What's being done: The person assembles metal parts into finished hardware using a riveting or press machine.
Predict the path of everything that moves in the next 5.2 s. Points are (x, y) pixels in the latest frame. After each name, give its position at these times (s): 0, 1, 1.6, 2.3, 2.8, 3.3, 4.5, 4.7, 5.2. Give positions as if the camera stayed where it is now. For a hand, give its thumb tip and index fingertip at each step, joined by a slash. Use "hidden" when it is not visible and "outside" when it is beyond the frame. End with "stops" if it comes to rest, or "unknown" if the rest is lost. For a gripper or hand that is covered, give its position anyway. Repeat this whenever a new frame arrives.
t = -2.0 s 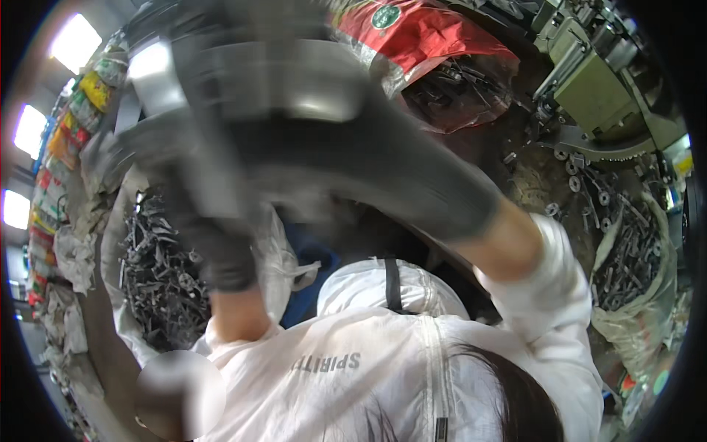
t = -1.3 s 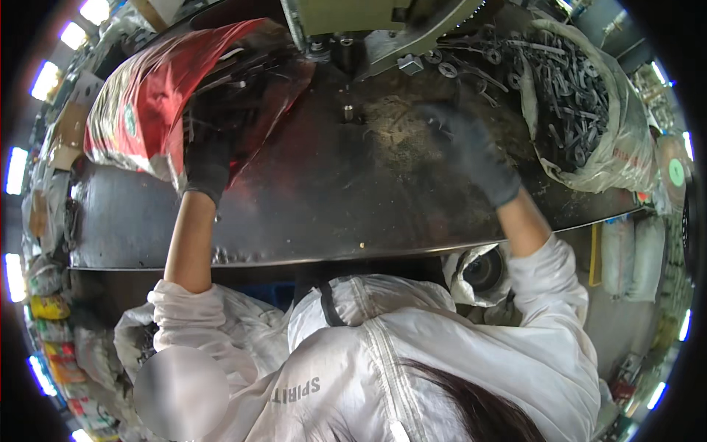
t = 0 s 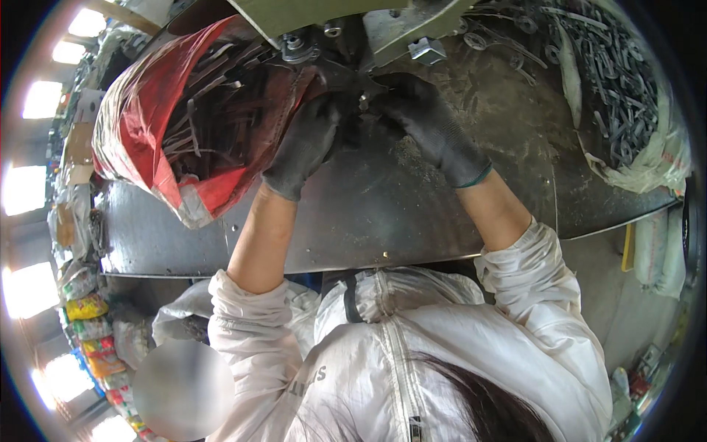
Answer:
metal lever with round disc: (389, 108) (391, 121) (394, 118) (338, 191) stops
flat curved metal handle: (345, 110) (349, 112) (366, 124) (330, 205) stops
flat curved metal handle: hidden hidden (281, 116) (318, 150) (332, 106) (328, 122) (327, 202) stops
metal lever with round disc: hidden hidden hidden (484, 33) (394, 115) (386, 119) (351, 154) stops
flat curved metal handle: hidden hidden hidden hidden hidden hidden (317, 146) (314, 132) (342, 108)
metal lever with round disc: hidden hidden hidden hidden hidden hidden hidden (547, 85) (399, 112)
left hand: (342, 115)/(348, 104) (229, 116)/(233, 94) (295, 123)/(279, 104) (330, 141)/(330, 147) (345, 113)/(349, 98) (259, 97)/(253, 92) (338, 146)/(335, 145) (328, 134)/(326, 138) (342, 121)/(344, 112)
right hand: (378, 98)/(374, 87) (379, 104)/(378, 94) (390, 113)/(386, 113) (481, 55)/(478, 32) (380, 88)/(376, 89) (373, 95)/(375, 105) (504, 81)/(493, 60) (542, 88)/(531, 68) (379, 85)/(370, 83)

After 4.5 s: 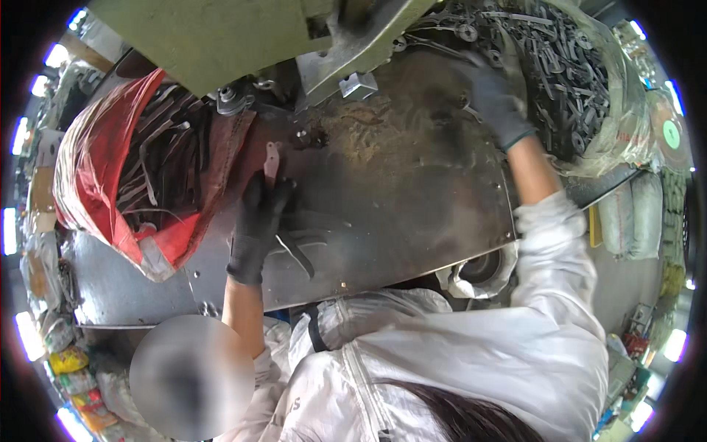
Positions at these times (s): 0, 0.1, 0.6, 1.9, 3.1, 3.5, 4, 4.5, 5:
flat curved metal handle: (270, 182) (265, 169) (290, 142) (318, 164) (291, 222) stops
metal lever with round disc: hidden (492, 94) (346, 141) (356, 161) (302, 194) stops
flat curved metal handle: hidden hidden hidden (176, 189) (278, 154) (273, 172) (264, 160) (308, 171) (407, 176)
metal lever with round disc: hidden hidden hidden hidden (345, 139) (344, 150) (332, 139) (338, 150) (393, 182)
left hand: (289, 183)/(285, 182) (278, 172)/(277, 176) (290, 159)/(291, 148) (216, 169)/(201, 141) (283, 151)/(288, 140) (269, 142)/(270, 139) (197, 149)/(194, 131) (207, 149)/(198, 127) (218, 138)/(205, 123)
right hand: (447, 98)/(436, 78) (486, 97)/(475, 79) (322, 119)/(314, 118) (324, 139)/(321, 142) (327, 125)/(323, 117) (323, 130)/(323, 132) (315, 130)/(319, 127) (331, 147)/(325, 139) (427, 14)/(426, 17)

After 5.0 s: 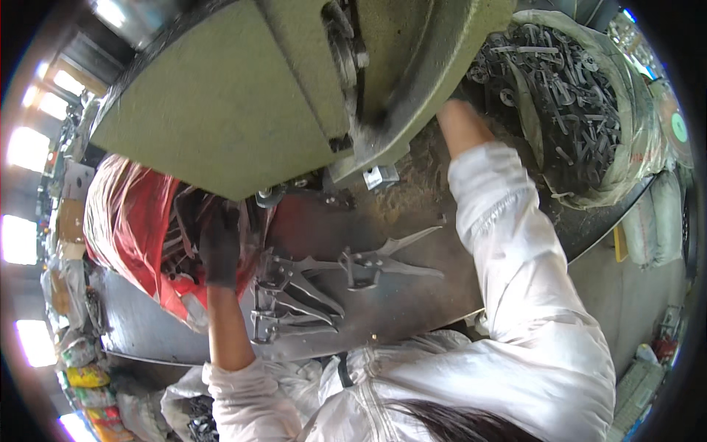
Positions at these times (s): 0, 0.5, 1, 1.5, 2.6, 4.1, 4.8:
flat curved metal handle: (407, 269) (407, 269) (382, 279) (367, 318) (356, 341) stops
metal lever with round disc: (398, 242) (398, 242) (370, 265) (357, 299) (347, 323) stops
flat curved metal handle: (226, 215) (307, 252) (331, 277) (325, 277) (297, 230) (317, 258) (292, 323)
metal lever with round disc: hidden hidden (450, 77) (467, 88) (340, 230) (347, 237) (330, 262)
flat curved metal handle: hidden hidden hidden hidden hidden (286, 254) (292, 239)
left hand: (230, 220)/(215, 205) (321, 272)/(319, 243) (350, 298)/(358, 266) (344, 292)/(336, 274) (304, 239)/(303, 221) (293, 284)/(289, 259) (298, 252)/(297, 241)
right hand: (406, 63)/(406, 65) (418, 85)/(413, 82) (444, 71)/(444, 66) (471, 87)/(468, 77) (332, 217)/(325, 200) (327, 222)/(331, 220) (372, 159)/(366, 141)

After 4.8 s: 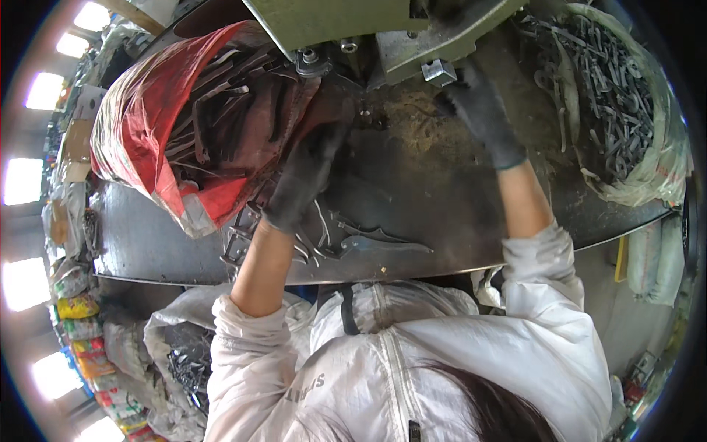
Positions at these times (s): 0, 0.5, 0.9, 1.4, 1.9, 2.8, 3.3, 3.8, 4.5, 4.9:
metal lever with round disc: (377, 164) (359, 180) (359, 180) (359, 180) hidden hidden hidden hidden hidden hidden
flat curved metal handle: (337, 138) (347, 127) (344, 147) (351, 153) (392, 171) (340, 194) (340, 194) (340, 194) hidden hidden
metal lever with round disc: (458, 83) (394, 133) (390, 137) (399, 138) (414, 156) (360, 186) (360, 186) hidden hidden hidden
flat curved metal handle: hidden hidden hidden (279, 121) (390, 126) (342, 124) (337, 139) (368, 155) (350, 193) (350, 193)
metal lever with round disc: hidden hidden hidden hidden hidden (389, 128) (378, 133) (394, 137) (364, 192) (364, 192)
flat curved metal handle: hidden hidden hidden hidden hidden hidden hidden (245, 118) (368, 142) (337, 138)
left hand: (341, 150)/(342, 141) (349, 132)/(353, 122) (278, 97)/(267, 89) (284, 132)/(276, 118) (379, 157)/(385, 133) (344, 132)/(349, 117) (234, 118)/(226, 105) (236, 126)/(235, 108) (372, 164)/(374, 154) (338, 147)/(348, 117)
right hand: (444, 79)/(440, 62) (388, 129)/(385, 108) (381, 130)/(377, 111) (392, 140)/(387, 122) (398, 131)/(394, 117) (387, 130)/(378, 112) (385, 129)/(381, 109) (396, 142)/(387, 122) (440, 39)/(442, 33) (410, 97)/(402, 95)

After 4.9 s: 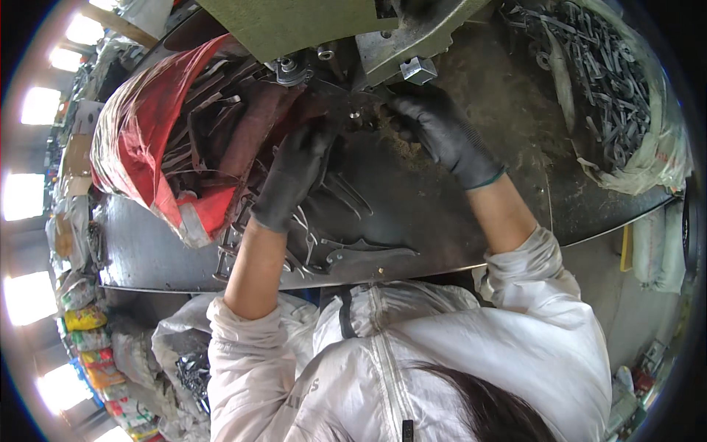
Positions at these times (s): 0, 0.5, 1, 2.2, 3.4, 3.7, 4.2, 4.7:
flat curved metal handle: (326, 144) (337, 124) (345, 135) (382, 190) (346, 194) (337, 195) stops
metal lever with round disc: (395, 110) (380, 123) (390, 144) (404, 161) hidden hidden hidden hidden
flat curved metal handle: hidden hidden hidden (395, 129) (316, 135) (322, 131) (334, 126) (345, 142)
metal lever with round disc: hidden hidden hidden hidden (584, 127) (439, 117) (382, 128) (391, 130)
left hand: (326, 153)/(334, 123) (335, 139)/(347, 117) (336, 143)/(348, 133) (391, 144)/(392, 128) (324, 132)/(330, 135) (319, 146)/(323, 133) (332, 142)/(344, 123) (245, 96)/(243, 80)
right hand: (393, 100)/(386, 98) (366, 109)/(363, 104) (367, 121)/(368, 119) (383, 122)/(384, 111) (585, 120)/(579, 109) (436, 109)/(426, 98) (369, 121)/(369, 106) (375, 125)/(375, 117)

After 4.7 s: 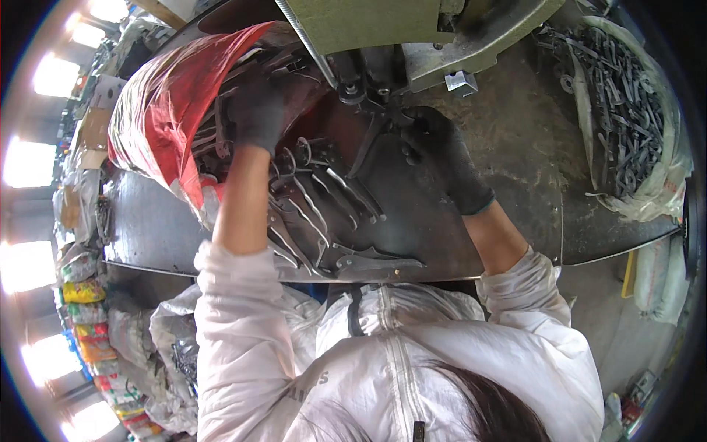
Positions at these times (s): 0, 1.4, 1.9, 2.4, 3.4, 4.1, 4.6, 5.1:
flat curved metal handle: hidden (365, 153) (347, 130) (365, 123) (363, 162) (364, 203) stops
metal lever with round disc: hidden hidden (501, 142) (412, 133) (393, 150) (381, 202) stops
flat curved metal handle: hidden hidden hidden hidden (229, 133) (362, 140) (361, 130) (365, 125)
metal lever with round disc: hidden hidden hidden hidden hidden (536, 82) (424, 118) (412, 134)
left hand: (270, 89)/(268, 73) (346, 168)/(354, 148) (349, 134)/(355, 128) (360, 128)/(368, 119) (246, 121)/(240, 108) (374, 164)/(380, 146) (360, 129)/(364, 135) (371, 126)/(386, 122)
right hand: (399, 130)/(399, 121) (588, 174)/(598, 175) (499, 156)/(499, 131) (394, 130)/(392, 118) (393, 141)/(391, 131) (531, 101)/(520, 83) (417, 110)/(409, 105) (390, 122)/(390, 116)

